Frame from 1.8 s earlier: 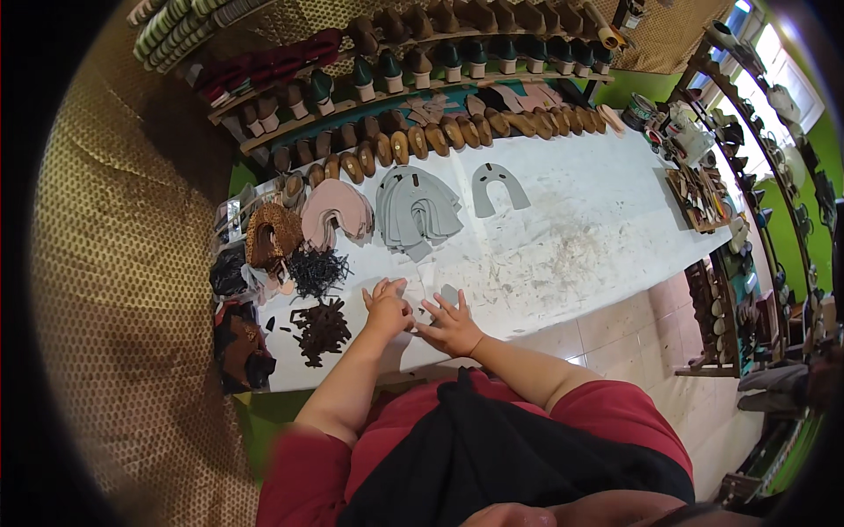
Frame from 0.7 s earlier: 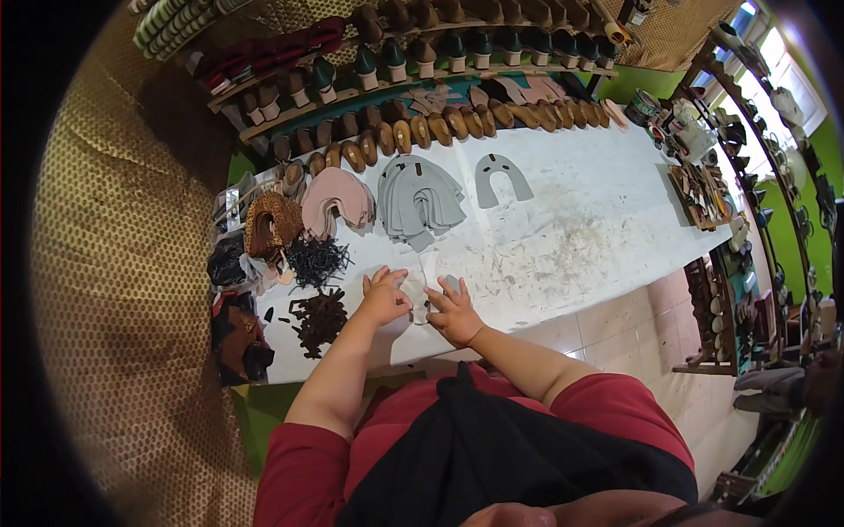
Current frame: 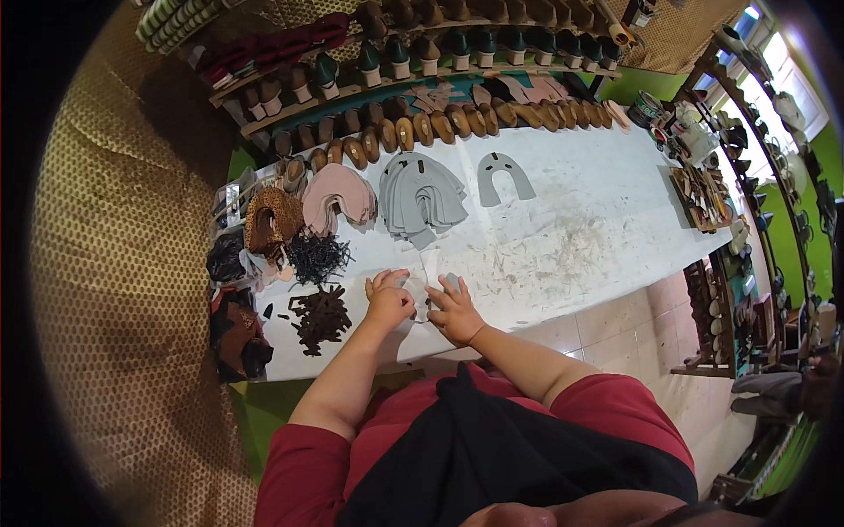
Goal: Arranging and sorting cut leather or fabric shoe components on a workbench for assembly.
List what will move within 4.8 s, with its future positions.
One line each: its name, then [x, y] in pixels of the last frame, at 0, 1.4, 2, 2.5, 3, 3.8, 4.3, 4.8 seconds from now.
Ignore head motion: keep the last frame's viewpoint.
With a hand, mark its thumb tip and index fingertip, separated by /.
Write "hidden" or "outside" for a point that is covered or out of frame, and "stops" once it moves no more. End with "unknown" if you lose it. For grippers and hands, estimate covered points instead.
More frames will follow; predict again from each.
grey U-shaped shoe upper: [421, 303] [421, 302] [423, 303] [426, 293] [408, 274] [401, 282] [405, 280] [404, 287]
left hand: [411, 311]/[411, 308] [404, 308]/[405, 306] [416, 299]/[413, 295] [415, 301]/[408, 293] [400, 290]/[385, 277] [404, 330]/[394, 293] [393, 352]/[373, 314] [408, 330]/[374, 299]
right hand: [434, 321]/[433, 318] [431, 323]/[437, 312] [437, 312]/[427, 287] [441, 301]/[446, 286] [441, 303]/[445, 281] [432, 311]/[433, 279] [415, 297]/[414, 262] [409, 314]/[397, 280]

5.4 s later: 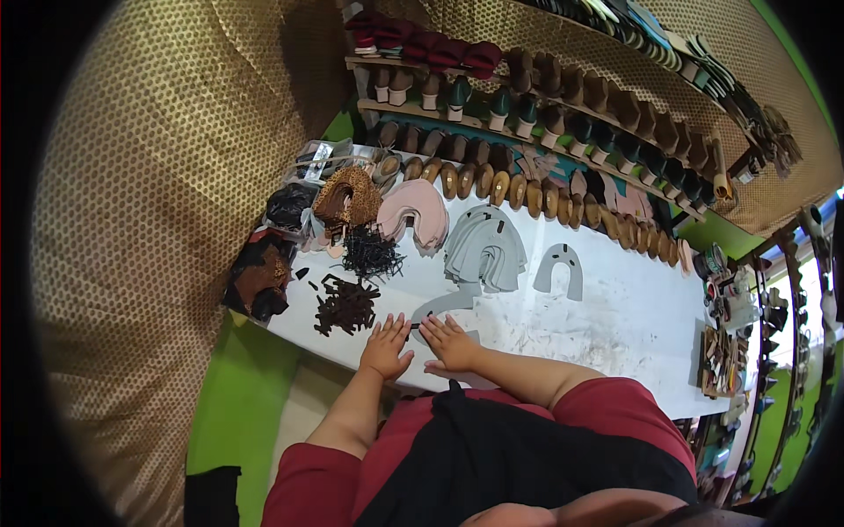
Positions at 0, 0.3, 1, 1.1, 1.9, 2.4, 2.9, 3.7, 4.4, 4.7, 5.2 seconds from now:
grey U-shaped shoe upper: [430, 316] [431, 318] [432, 313] [430, 312] [429, 313] [431, 315] [439, 324] [528, 329] [521, 328] [521, 328] [528, 330]
right hand: [426, 364]/[423, 324] [429, 351]/[424, 312] [425, 359]/[420, 320] [425, 359]/[420, 320] [422, 359]/[417, 320] [416, 347]/[411, 311] [430, 334]/[427, 330] [532, 317]/[534, 302] [496, 354]/[506, 321] [494, 349]/[506, 316] [486, 337]/[505, 303]

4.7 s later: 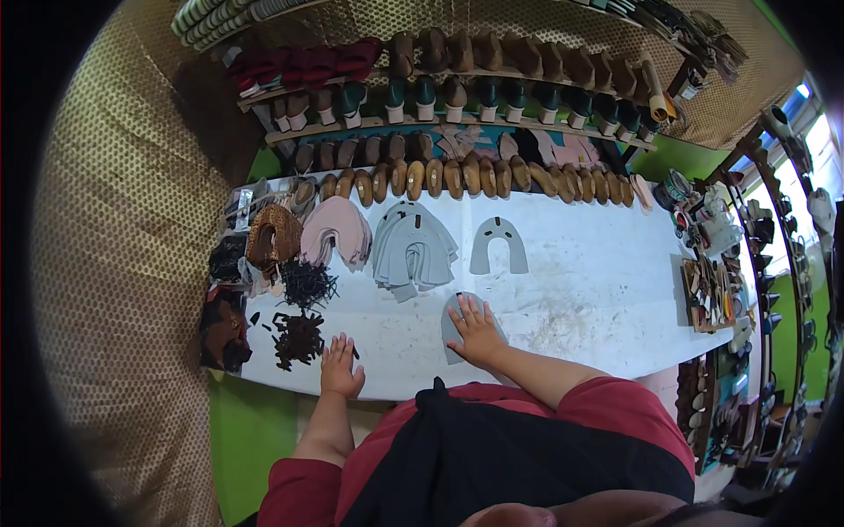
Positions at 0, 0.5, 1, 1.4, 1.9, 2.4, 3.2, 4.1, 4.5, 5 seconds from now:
grey U-shaped shoe upper: [464, 319] [471, 319] [474, 320] [461, 321] [461, 322] [493, 239] stops
grey U-shaped shoe upper: [418, 240] [418, 240] [418, 240] [418, 240] [418, 240] [418, 240] [416, 238] [438, 342] [405, 338] [402, 330]
right hand: [449, 343]/[452, 308] [436, 334]/[448, 295] [435, 336]/[446, 297] [459, 315]/[457, 288] [466, 312]/[464, 298] [502, 240]/[500, 229] [433, 239]/[438, 223] [446, 316]/[434, 311] [398, 333]/[383, 309] [387, 353]/[381, 336]

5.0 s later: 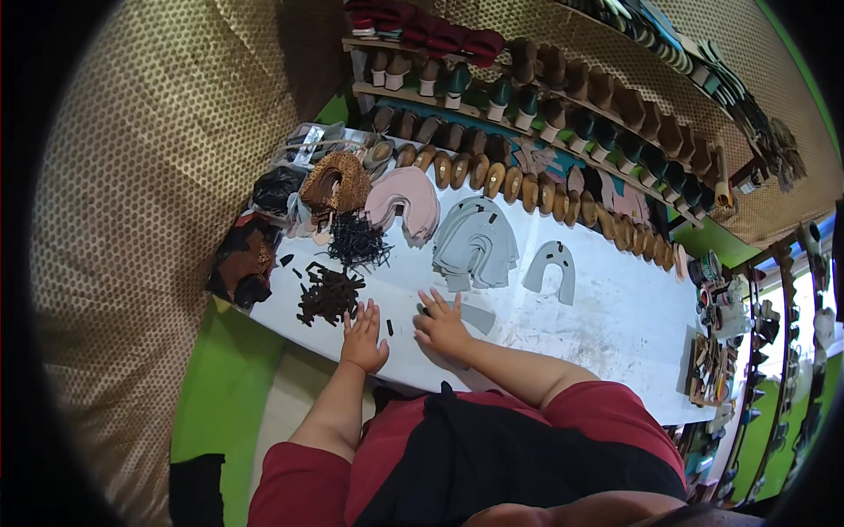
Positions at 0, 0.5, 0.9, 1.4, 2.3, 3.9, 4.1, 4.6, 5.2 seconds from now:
small dark brown strip: [389, 327] [386, 326] [416, 312] [454, 292] [447, 303] stops
left hand: [383, 342]/[374, 306] [381, 343]/[378, 308] [383, 343]/[380, 309] [382, 343]/[380, 311] [382, 343]/[382, 314] [409, 334]/[404, 308] [433, 324]/[426, 309] [437, 322]/[429, 320] [441, 316]/[439, 317]
right hand: [417, 338]/[416, 319] [393, 332]/[393, 328] [456, 315]/[457, 312] [451, 311]/[453, 304] [451, 309]/[451, 304] [453, 338]/[446, 315] [452, 340]/[445, 317] [451, 339]/[445, 315] [452, 340]/[450, 322]

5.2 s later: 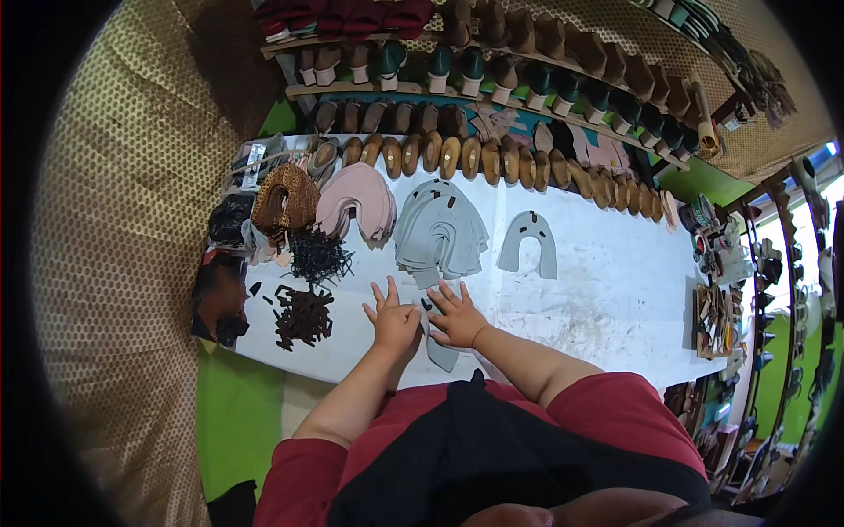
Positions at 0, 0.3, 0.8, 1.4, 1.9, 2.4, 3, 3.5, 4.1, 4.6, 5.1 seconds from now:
grey U-shaped shoe upper: [433, 328] [425, 328] [427, 329] [433, 329] [433, 328] [427, 326] [424, 325] [423, 326] [427, 323] [422, 322] [422, 314]
left hand: [419, 313]/[417, 314] [408, 316]/[409, 316] [419, 314]/[414, 316] [421, 323]/[421, 317] [417, 314]/[418, 311] [410, 312]/[408, 314] [408, 313]/[406, 316] [404, 316]/[402, 318] [424, 337]/[416, 304] [423, 344]/[419, 307] [293, 348]/[269, 320]
right hand: [436, 335]/[431, 316] [433, 336]/[424, 314] [433, 334]/[421, 313] [439, 333]/[428, 310] [441, 335]/[427, 311] [437, 332]/[439, 297] [437, 329]/[431, 307] [437, 329]/[431, 307] [434, 330]/[433, 297] [438, 326]/[437, 293] [389, 319]/[386, 301]

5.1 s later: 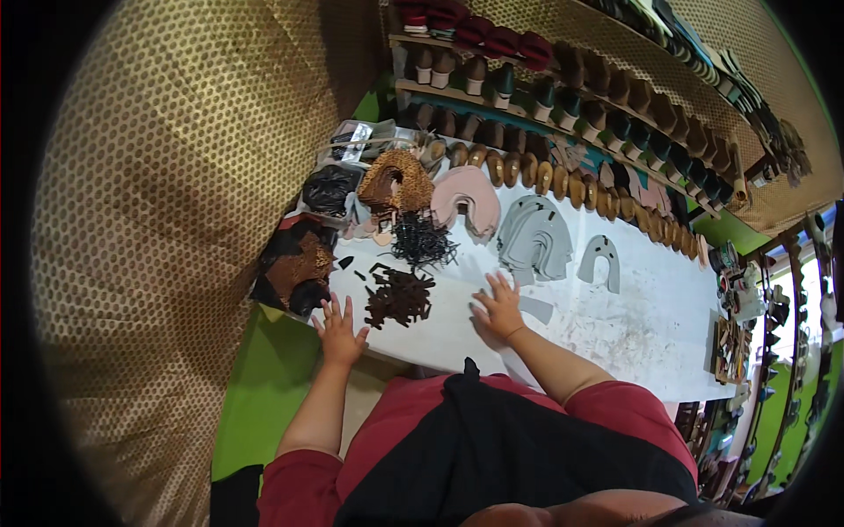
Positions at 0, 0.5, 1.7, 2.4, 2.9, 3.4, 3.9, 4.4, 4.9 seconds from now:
grey U-shaped shoe upper: [512, 310] [508, 315] [506, 312] [506, 312] [503, 311] [505, 310] [511, 318] [506, 324] [503, 325]
small dark brown strip: hidden hidden [499, 326] [498, 330] [497, 326] [496, 326] [492, 340] stops
left hand: [371, 329]/[350, 297] [354, 320]/[343, 289] [478, 344]/[494, 318] [482, 347]/[496, 322] [481, 329]/[486, 301] [488, 325]/[479, 319] [487, 332]/[487, 329] [489, 330]/[487, 327] [491, 324]/[492, 321]
right hand: [475, 313]/[476, 296] [429, 320]/[426, 317] [498, 339]/[503, 336] [499, 337]/[501, 340] [498, 343]/[497, 330] [500, 345]/[498, 329] [499, 350]/[500, 334] stops

